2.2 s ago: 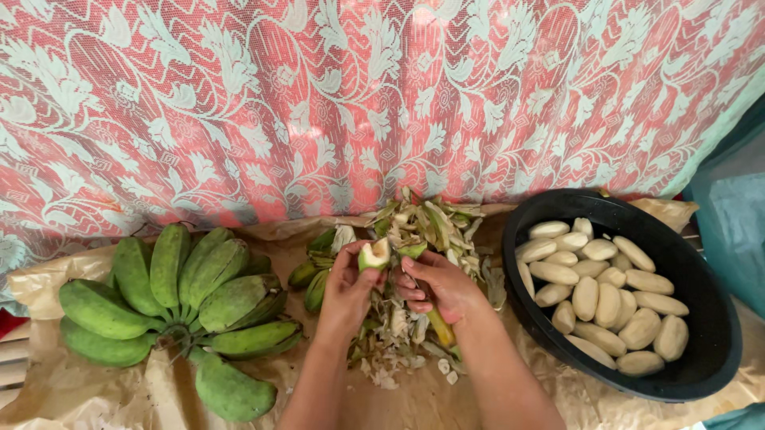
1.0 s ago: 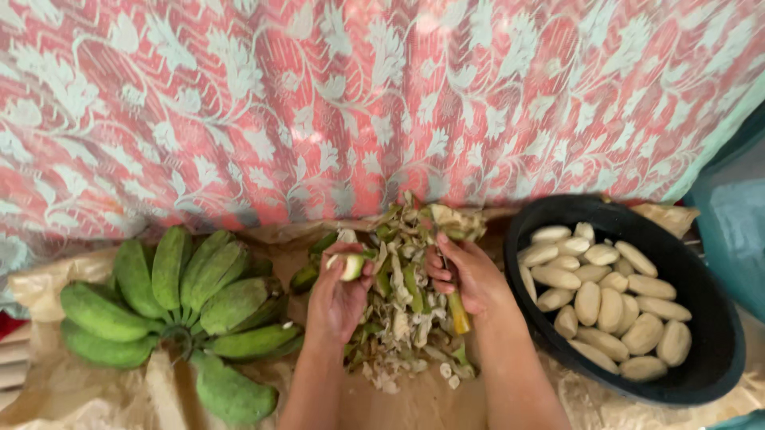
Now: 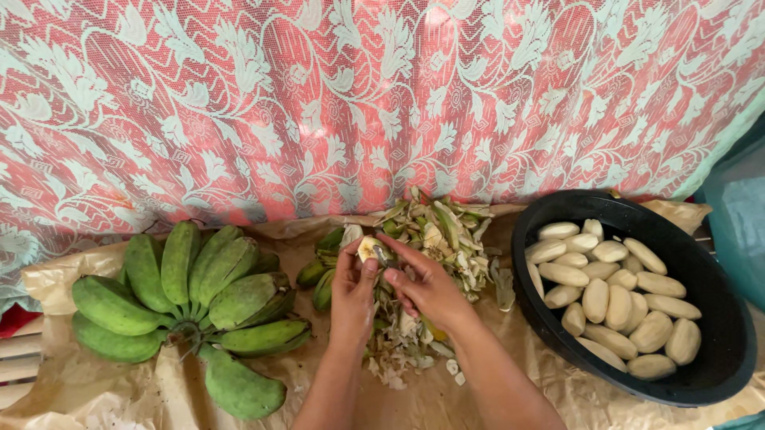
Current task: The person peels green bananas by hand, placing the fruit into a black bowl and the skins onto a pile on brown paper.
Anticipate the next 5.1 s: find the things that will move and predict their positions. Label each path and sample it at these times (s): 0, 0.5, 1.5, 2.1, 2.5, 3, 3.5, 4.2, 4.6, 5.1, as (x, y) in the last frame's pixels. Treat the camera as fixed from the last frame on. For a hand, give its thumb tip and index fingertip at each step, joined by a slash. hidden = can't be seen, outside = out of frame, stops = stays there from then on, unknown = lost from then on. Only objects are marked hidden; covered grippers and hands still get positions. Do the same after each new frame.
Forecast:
yellow-handled knife: (409, 290) (422, 306) (429, 306) (432, 309) (431, 308) (433, 312) (433, 310) (416, 309) (431, 307) (411, 285)
small pale banana: (369, 252) (369, 251) (376, 257) (373, 250) (378, 252) (384, 259) (378, 263) (368, 255) stops
left hand: (372, 260)/(366, 240) (361, 259)/(366, 234) (386, 269)/(373, 243) (369, 263)/(364, 235) (379, 266)/(372, 236) (381, 272)/(382, 240) (384, 272)/(376, 245) (374, 262)/(359, 246) (371, 264)/(364, 243) (373, 264)/(366, 235)
right hand: (384, 276)/(380, 238) (392, 278)/(379, 239) (400, 275)/(385, 245) (401, 273)/(392, 254) (399, 269)/(390, 248) (405, 272)/(407, 274) (400, 272)/(407, 285) (388, 274)/(387, 248) (405, 259)/(410, 268) (387, 287)/(383, 239)

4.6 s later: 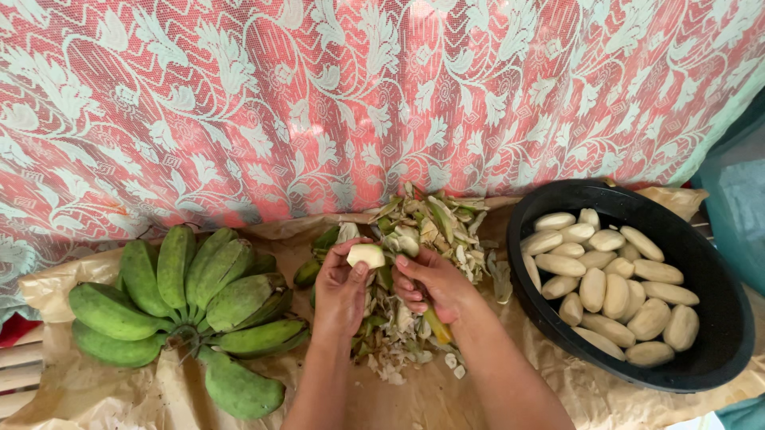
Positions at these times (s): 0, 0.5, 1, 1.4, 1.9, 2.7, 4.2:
yellow-handled knife: (426, 305) (404, 283) (421, 302) (413, 297) (424, 302) stops
left hand: (364, 263)/(358, 243) (367, 263)/(359, 235) (365, 263)/(361, 239) (368, 265)/(363, 240) (373, 264)/(355, 235) (374, 265)/(353, 232) (369, 263)/(342, 228)
right hand: (399, 257)/(404, 266) (380, 285)/(375, 238) (391, 272)/(378, 243) (384, 285)/(374, 244) (396, 264)/(384, 241) (395, 275)/(386, 257) (396, 278)/(383, 244)

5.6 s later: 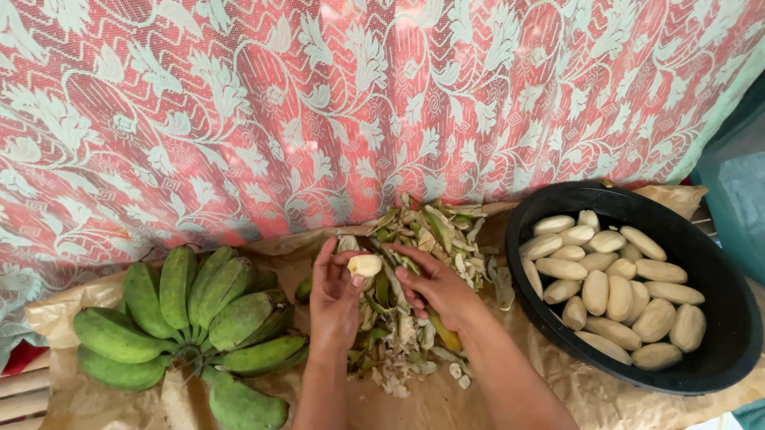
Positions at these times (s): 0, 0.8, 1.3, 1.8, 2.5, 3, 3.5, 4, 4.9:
yellow-handled knife: (428, 307) (398, 304) (397, 297) (410, 297) stops
left hand: (361, 278)/(335, 241) (343, 265)/(348, 247) (359, 277)/(351, 259) (373, 283)/(360, 259) (367, 279)/(355, 251) (371, 280)/(364, 255) (353, 277)/(355, 246) (365, 276)/(365, 254) (376, 286)/(365, 258)
right hand: (397, 273)/(388, 248) (371, 295)/(363, 255) (376, 297)/(374, 250) (386, 294)/(380, 253) (388, 288)/(374, 254) (388, 298)/(378, 259) (392, 291)/(381, 253) stops

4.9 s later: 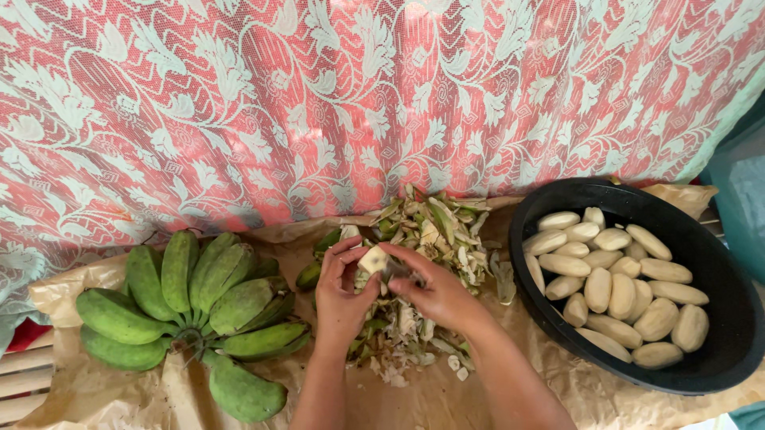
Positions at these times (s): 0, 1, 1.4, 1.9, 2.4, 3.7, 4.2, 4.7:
small pale banana: (373, 259) (373, 257) (374, 257) (368, 255) (372, 260) (367, 254) stops
left hand: (377, 278)/(366, 250) (374, 281)/(368, 250) (376, 281)/(368, 249) (371, 269)/(360, 250) (377, 274)/(362, 255) (356, 262)/(363, 243) (356, 266)/(348, 239) (362, 267)/(354, 241)
right hand: (391, 286)/(384, 246) (392, 295)/(389, 250) (385, 291)/(382, 243) (391, 290)/(388, 242) (391, 284)/(383, 245) (389, 285)/(386, 238) (376, 278)/(371, 241) (389, 272)/(382, 244)

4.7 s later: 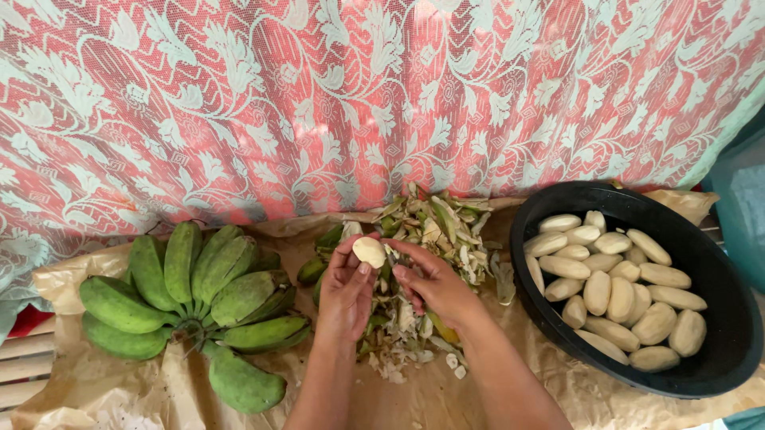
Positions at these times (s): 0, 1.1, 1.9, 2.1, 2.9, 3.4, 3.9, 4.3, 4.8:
yellow-handled knife: (422, 299) (406, 304) (409, 302) (408, 300) (422, 293) (385, 315) (416, 298) (420, 301) (425, 290)
small pale banana: (368, 251) (365, 257) (361, 255) (360, 253) (489, 238) (549, 278) stops
small cluster of green bananas: (313, 271) (313, 271) (313, 271) (313, 271) (313, 271) (313, 271) (313, 271) (333, 281) (331, 264)
small green banana: hidden hidden hidden hidden hidden hidden (338, 240) (338, 240) (357, 237)
left hand: (367, 264)/(359, 237) (374, 268)/(348, 255) (372, 269)/(346, 255) (366, 266)/(343, 254) (488, 259)/(476, 227) (401, 268)/(375, 231) (338, 306)/(324, 277) (329, 303)/(326, 285) (343, 281)/(348, 258)
right hand: (394, 270)/(387, 242) (378, 281)/(377, 244) (382, 274)/(374, 241) (384, 285)/(380, 247) (389, 277)/(386, 243) (355, 298)/(346, 269) (388, 281)/(381, 249) (391, 278)/(389, 248) (398, 274)/(400, 243)

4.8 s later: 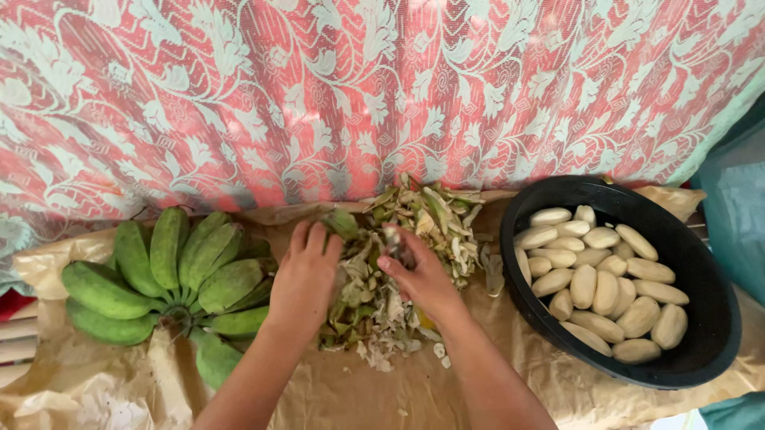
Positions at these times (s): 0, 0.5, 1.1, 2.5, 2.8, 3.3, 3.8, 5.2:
yellow-handled knife: (409, 277) (428, 288) (391, 279) (384, 293) (387, 303) (407, 308) (408, 298) (398, 270)
small cluster of green bananas: (313, 251) (318, 253) (292, 237) (285, 273) stops
small green banana: (339, 223) (422, 227) (354, 266) (347, 271) (341, 268) (349, 270) (353, 249) (337, 229)
left hand: (326, 269)/(331, 245) (286, 271)/(297, 233) (278, 245)/(260, 225) (334, 266)/(340, 263) (338, 267)/(339, 256) (337, 265)/(349, 256) (361, 252)/(354, 225) (331, 237)/(338, 222)
right hand: (381, 261)/(385, 230) (432, 228)/(435, 236) (354, 277)/(377, 226) (364, 284)/(354, 262) (364, 287)/(354, 249) (381, 271)/(366, 255) (387, 255)/(381, 239) (367, 234)/(386, 188)

